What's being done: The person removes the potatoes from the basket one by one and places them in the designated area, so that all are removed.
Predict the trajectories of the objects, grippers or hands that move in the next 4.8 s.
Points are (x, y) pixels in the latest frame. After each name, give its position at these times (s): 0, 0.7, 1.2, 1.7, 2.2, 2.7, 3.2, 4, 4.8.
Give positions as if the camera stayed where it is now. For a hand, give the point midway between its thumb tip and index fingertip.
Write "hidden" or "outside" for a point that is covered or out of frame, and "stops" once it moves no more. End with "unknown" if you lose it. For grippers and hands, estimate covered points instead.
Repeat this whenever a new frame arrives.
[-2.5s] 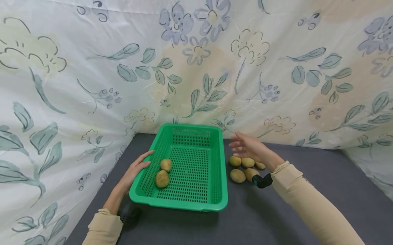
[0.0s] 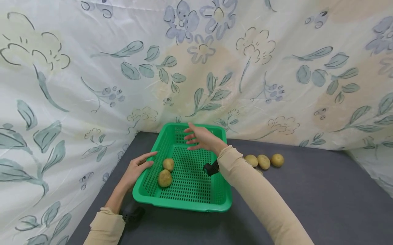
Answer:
right hand: (187, 128) (180, 135) (176, 138) (174, 139) (173, 147) (167, 158) (166, 161) (166, 162) (170, 156)

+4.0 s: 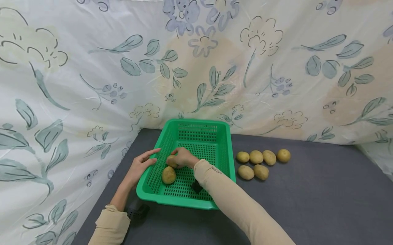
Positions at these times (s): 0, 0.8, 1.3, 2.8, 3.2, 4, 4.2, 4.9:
small yellow potato: (172, 161) (175, 157) (176, 146) (198, 127) (205, 127) (210, 129) (212, 128) (222, 127)
right hand: (170, 159) (173, 153) (175, 142) (199, 121) (205, 121) (210, 124) (212, 123) (223, 122)

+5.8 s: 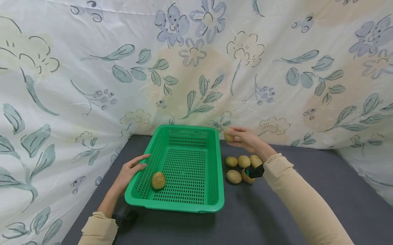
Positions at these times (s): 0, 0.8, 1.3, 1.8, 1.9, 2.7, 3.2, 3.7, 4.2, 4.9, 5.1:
small yellow potato: (230, 135) (247, 149) (254, 157) (258, 165) (260, 168) (262, 178) stops
right hand: (231, 130) (249, 144) (257, 151) (262, 159) (263, 162) (261, 172) (260, 173) (261, 173) stops

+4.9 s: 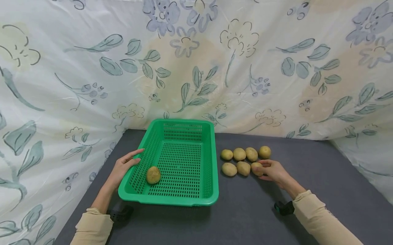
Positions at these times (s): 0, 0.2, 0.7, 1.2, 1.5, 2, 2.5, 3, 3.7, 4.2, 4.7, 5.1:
right hand: (258, 166) (258, 165) (258, 165) (260, 163) (263, 161) (261, 163) (263, 161) (268, 152) (266, 150) (261, 139) (251, 134) (245, 130)

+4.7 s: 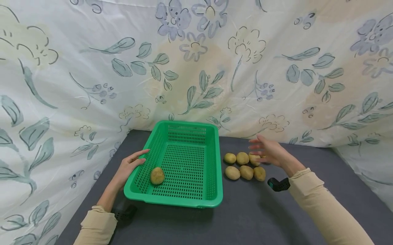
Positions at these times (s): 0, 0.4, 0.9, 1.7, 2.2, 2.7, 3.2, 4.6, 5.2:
right hand: (255, 138) (250, 134) (244, 130) (229, 125) (219, 125) (209, 123) (201, 122) (178, 130) (170, 137)

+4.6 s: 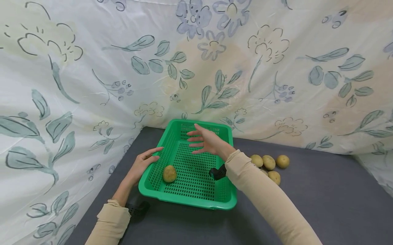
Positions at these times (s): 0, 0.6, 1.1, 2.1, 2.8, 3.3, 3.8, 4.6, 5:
right hand: (192, 129) (183, 136) (177, 142) (169, 161) (166, 172) (168, 173) (168, 173) (167, 176) (168, 167)

